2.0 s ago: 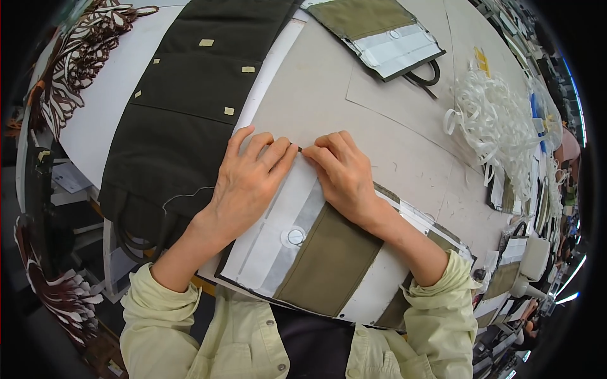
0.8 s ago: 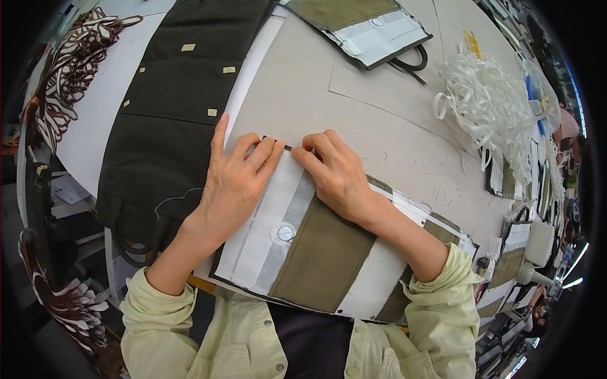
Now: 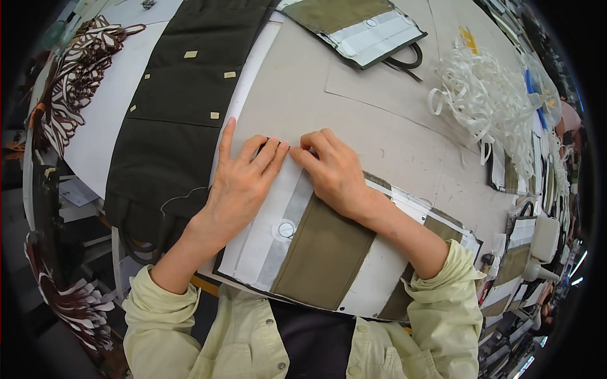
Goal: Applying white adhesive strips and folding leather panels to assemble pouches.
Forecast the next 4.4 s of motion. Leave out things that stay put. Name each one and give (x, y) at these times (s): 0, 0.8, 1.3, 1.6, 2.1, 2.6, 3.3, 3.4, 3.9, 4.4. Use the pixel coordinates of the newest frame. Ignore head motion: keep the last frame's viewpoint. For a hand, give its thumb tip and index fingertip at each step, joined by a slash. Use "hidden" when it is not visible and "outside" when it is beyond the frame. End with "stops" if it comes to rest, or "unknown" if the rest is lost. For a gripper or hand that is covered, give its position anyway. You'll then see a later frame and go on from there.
left hand: (264, 172)/(280, 143) (266, 173)/(287, 146) (273, 177)/(291, 150) (275, 180)/(296, 153) (282, 185)/(300, 155) (287, 189)/(317, 160) (298, 191)/(320, 165) (295, 193)/(318, 167) (312, 198)/(325, 166) (319, 207)/(329, 168)
right hand: (306, 164)/(299, 155) (317, 165)/(309, 158) (325, 168)/(315, 159) (326, 170)/(315, 160) (336, 175)/(328, 165) (352, 183)/(335, 170) (346, 184)/(341, 174) (346, 184)/(340, 174) (351, 185)/(339, 172) (363, 192)/(358, 179)

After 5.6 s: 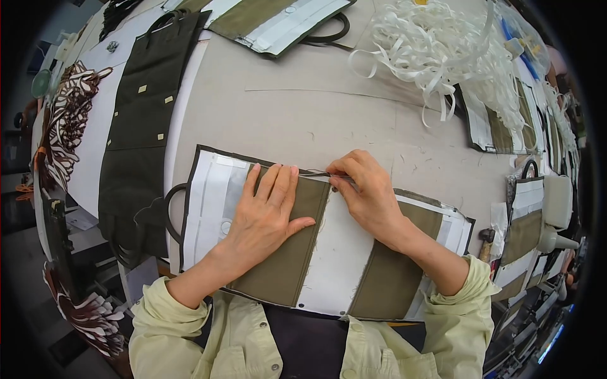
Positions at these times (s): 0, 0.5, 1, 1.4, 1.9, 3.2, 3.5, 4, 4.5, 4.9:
left hand: (304, 222)/(297, 170) (305, 221)/(301, 173) (312, 220)/(313, 175) (318, 219)/(316, 175) (319, 215)/(327, 180) (329, 215)/(350, 184) (336, 216)/(361, 186) (347, 219)/(380, 194) (355, 224)/(379, 200) (355, 223)/(385, 197)
right hand: (334, 181)/(332, 173) (345, 189)/(335, 180) (342, 193)/(335, 181) (349, 185)/(342, 178) (351, 188)/(345, 180) (379, 197)/(378, 191) (388, 200)/(385, 195) (392, 210)/(391, 204) (395, 210)/(389, 199) (401, 212)/(392, 198)

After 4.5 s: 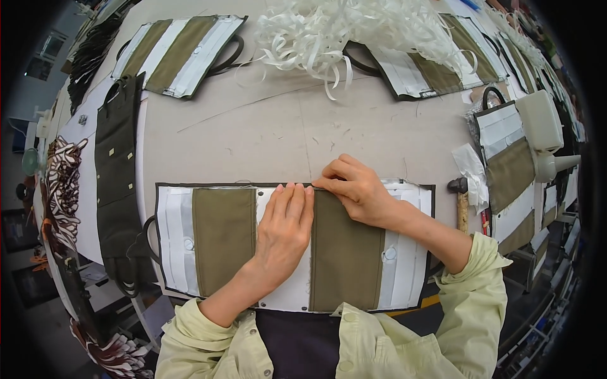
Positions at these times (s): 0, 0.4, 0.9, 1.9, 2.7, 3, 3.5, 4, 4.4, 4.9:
left hand: (296, 216)/(309, 187) (297, 216)/(313, 183) (294, 215)/(316, 183) (325, 217)/(346, 183) (358, 218)/(377, 188) (361, 217)/(382, 189) (370, 214)/(396, 188) (376, 215)/(399, 190) stops
right hand: (335, 192)/(321, 183) (344, 192)/(324, 182) (357, 194)/(341, 183) (386, 207)/(379, 189) (406, 202)/(399, 188) (410, 203)/(405, 190) (418, 205)/(417, 191) (418, 210)/(421, 191) (408, 224)/(414, 198) (406, 222)/(411, 195)

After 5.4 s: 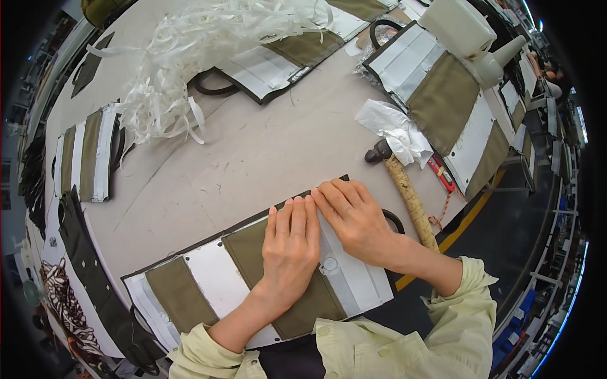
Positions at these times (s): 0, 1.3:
right hand: (332, 220)/(322, 194) (396, 185)/(400, 164)

